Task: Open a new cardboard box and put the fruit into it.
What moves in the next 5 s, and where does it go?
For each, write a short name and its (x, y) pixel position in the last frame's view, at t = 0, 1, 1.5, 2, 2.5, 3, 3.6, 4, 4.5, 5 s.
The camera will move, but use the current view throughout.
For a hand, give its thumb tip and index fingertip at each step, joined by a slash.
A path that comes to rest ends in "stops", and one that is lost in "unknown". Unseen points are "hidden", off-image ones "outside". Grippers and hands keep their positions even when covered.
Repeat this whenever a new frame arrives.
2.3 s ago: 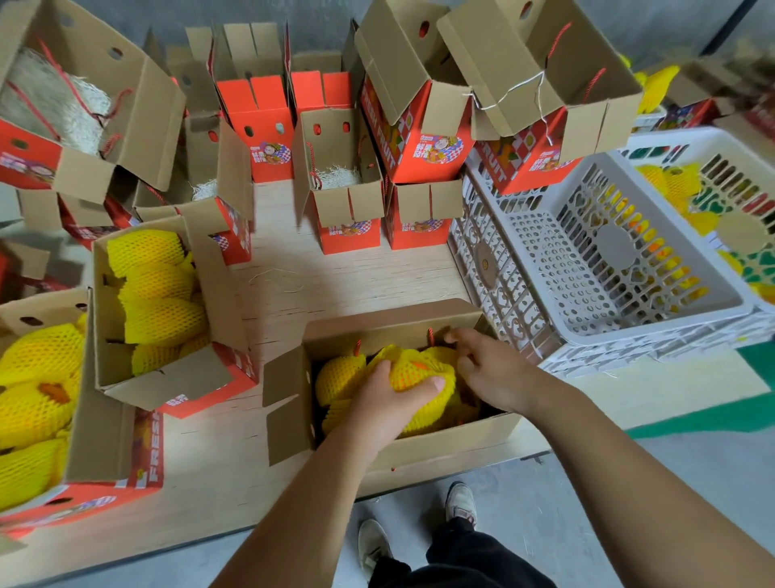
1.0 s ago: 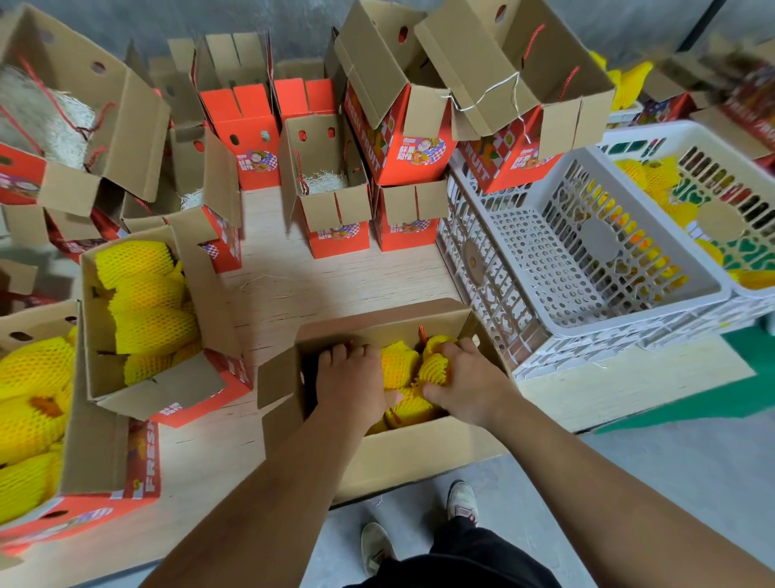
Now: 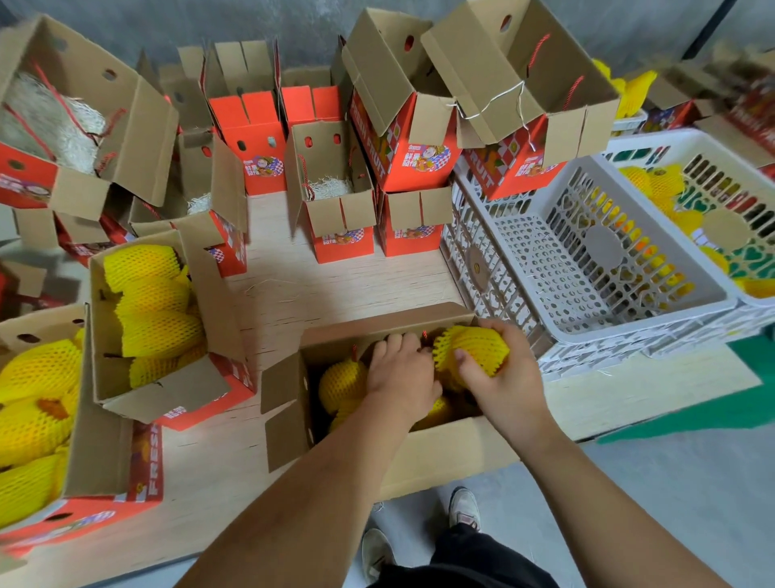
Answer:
fruit in yellow foam net: (424, 390) (431, 346) (413, 335) (433, 325) (451, 367) (420, 393) (412, 373) hidden hidden hidden
fruit in yellow foam net: (472, 353) (517, 347) (475, 384) (457, 394) (504, 352) (463, 377) (455, 379) (462, 396) stops
left hand: (438, 378)/(425, 353) (446, 374)/(407, 330) (404, 324)/(387, 328) (414, 338)/(422, 336) (475, 385)/(454, 335) (433, 409)/(420, 364) (431, 414)/(422, 388) (542, 316)/(534, 320) (741, 196)/(738, 194) (705, 190)/(699, 191)
right hand: (462, 357)/(478, 323) (514, 337)/(507, 328) (475, 381)/(452, 354) (454, 399)/(423, 358) (501, 346)/(498, 315) (455, 406)/(456, 351) (480, 410)/(435, 384) (545, 300)/(538, 285) (743, 203)/(732, 187) (662, 232)/(648, 232)

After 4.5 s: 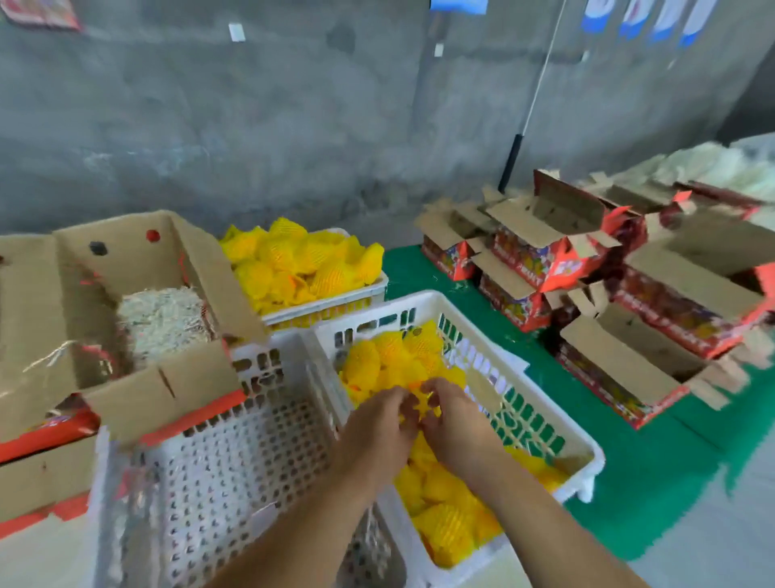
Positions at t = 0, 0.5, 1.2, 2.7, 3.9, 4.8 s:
fruit in yellow foam net: hidden (406, 367) (423, 398) (381, 388) outside outside
fruit in yellow foam net: hidden (377, 348) (377, 348) (371, 358) outside outside
left hand: (414, 410)/(418, 402) (414, 379)/(415, 376) (430, 366)/(416, 372) (371, 354)/(360, 359) outside outside
right hand: (427, 411)/(419, 389) (407, 417)/(403, 411) (422, 380)/(414, 371) (356, 360)/(384, 338) outside outside

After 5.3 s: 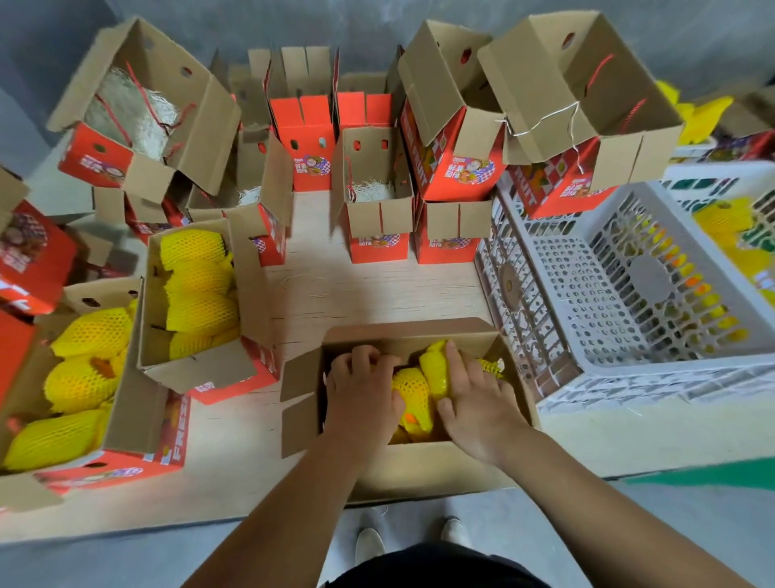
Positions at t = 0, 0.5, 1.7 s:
open red cardboard fruit box: (420, 412) (420, 412) (308, 305)
fruit in yellow foam net: (411, 400) (417, 404) (314, 300)
fruit in yellow foam net: (440, 373) (435, 379) (289, 270)
left hand: (399, 384)/(396, 356) (408, 372)/(405, 353) (279, 347)/(275, 328)
right hand: (436, 395)/(452, 339) (432, 374)/(440, 345) (349, 322)/(354, 299)

